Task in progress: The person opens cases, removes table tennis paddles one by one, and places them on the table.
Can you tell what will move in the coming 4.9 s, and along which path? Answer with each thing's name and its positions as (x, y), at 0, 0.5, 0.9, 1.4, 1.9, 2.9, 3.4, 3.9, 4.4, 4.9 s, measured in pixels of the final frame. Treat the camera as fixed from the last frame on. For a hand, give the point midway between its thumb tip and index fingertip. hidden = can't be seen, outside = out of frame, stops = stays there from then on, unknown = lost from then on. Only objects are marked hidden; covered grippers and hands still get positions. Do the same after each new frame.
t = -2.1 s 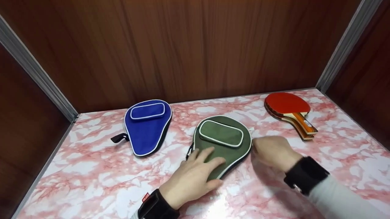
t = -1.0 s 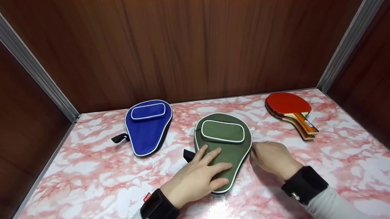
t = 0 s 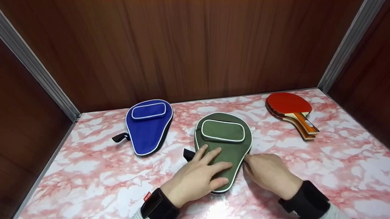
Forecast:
green paddle case: (223, 150) (223, 151) (223, 150) (223, 150) (220, 149) (218, 149) (216, 149) stops
right hand: (249, 162) (246, 170) (244, 175) (243, 180) (249, 166) (252, 168) (257, 176) (260, 180) (256, 187) (246, 193)

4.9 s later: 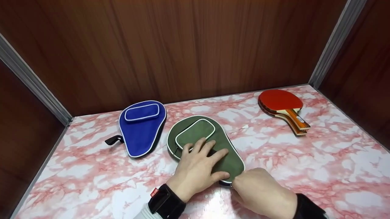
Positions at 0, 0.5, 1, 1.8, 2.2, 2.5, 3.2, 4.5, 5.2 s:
green paddle case: (207, 149) (207, 149) (207, 148) (205, 154) (203, 155) (204, 156) (204, 154) (189, 159) (181, 163)
left hand: (231, 160) (228, 156) (226, 155) (221, 159) (224, 158) (224, 158) (220, 153) (182, 160) (166, 168)
right hand: (240, 190) (228, 191) (227, 188) (243, 160) (242, 149) (241, 150) (242, 150) (222, 152) (219, 159)

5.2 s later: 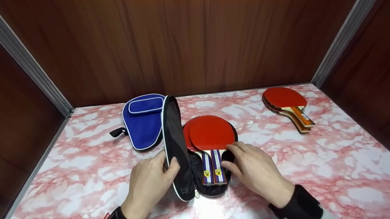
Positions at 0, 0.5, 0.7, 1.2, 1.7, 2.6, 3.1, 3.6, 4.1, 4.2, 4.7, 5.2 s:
red paddle with purple striped handle: (213, 142) (213, 142) (213, 142) (215, 141) (213, 139) (248, 106) (245, 110) (246, 110) (245, 110) (245, 110) (244, 111) (243, 113)
right hand: (227, 154) (223, 164) (222, 166) (226, 164) (234, 158) (263, 119) (259, 122) (258, 121) (258, 122) (258, 122) (258, 129) (252, 120)

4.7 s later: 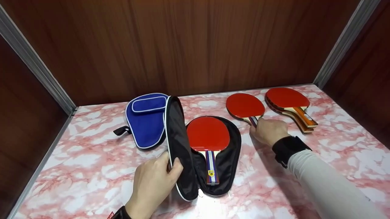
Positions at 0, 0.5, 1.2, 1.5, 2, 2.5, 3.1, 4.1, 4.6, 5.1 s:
red paddle with purple striped handle: (208, 143) (208, 143) (208, 143) (209, 144) (209, 143) (212, 140) (218, 132) (249, 107) stops
right hand: (260, 129) (255, 120) (215, 162) (212, 167) (221, 163) (230, 154) (240, 142) (263, 113) (263, 117) (262, 122)

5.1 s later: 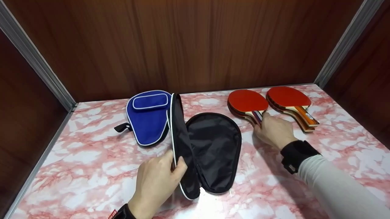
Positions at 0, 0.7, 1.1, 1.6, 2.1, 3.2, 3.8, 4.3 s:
green paddle case: (200, 151) (201, 151) (210, 150) (215, 146) (218, 150) (217, 154) (212, 136) (208, 117)
left hand: (180, 162) (182, 161) (203, 155) (225, 153) (232, 159) (224, 193) (222, 167) (218, 143)
right hand: (264, 121) (263, 126) (268, 128) (264, 120) (263, 119) (256, 123) (251, 127) (250, 128)

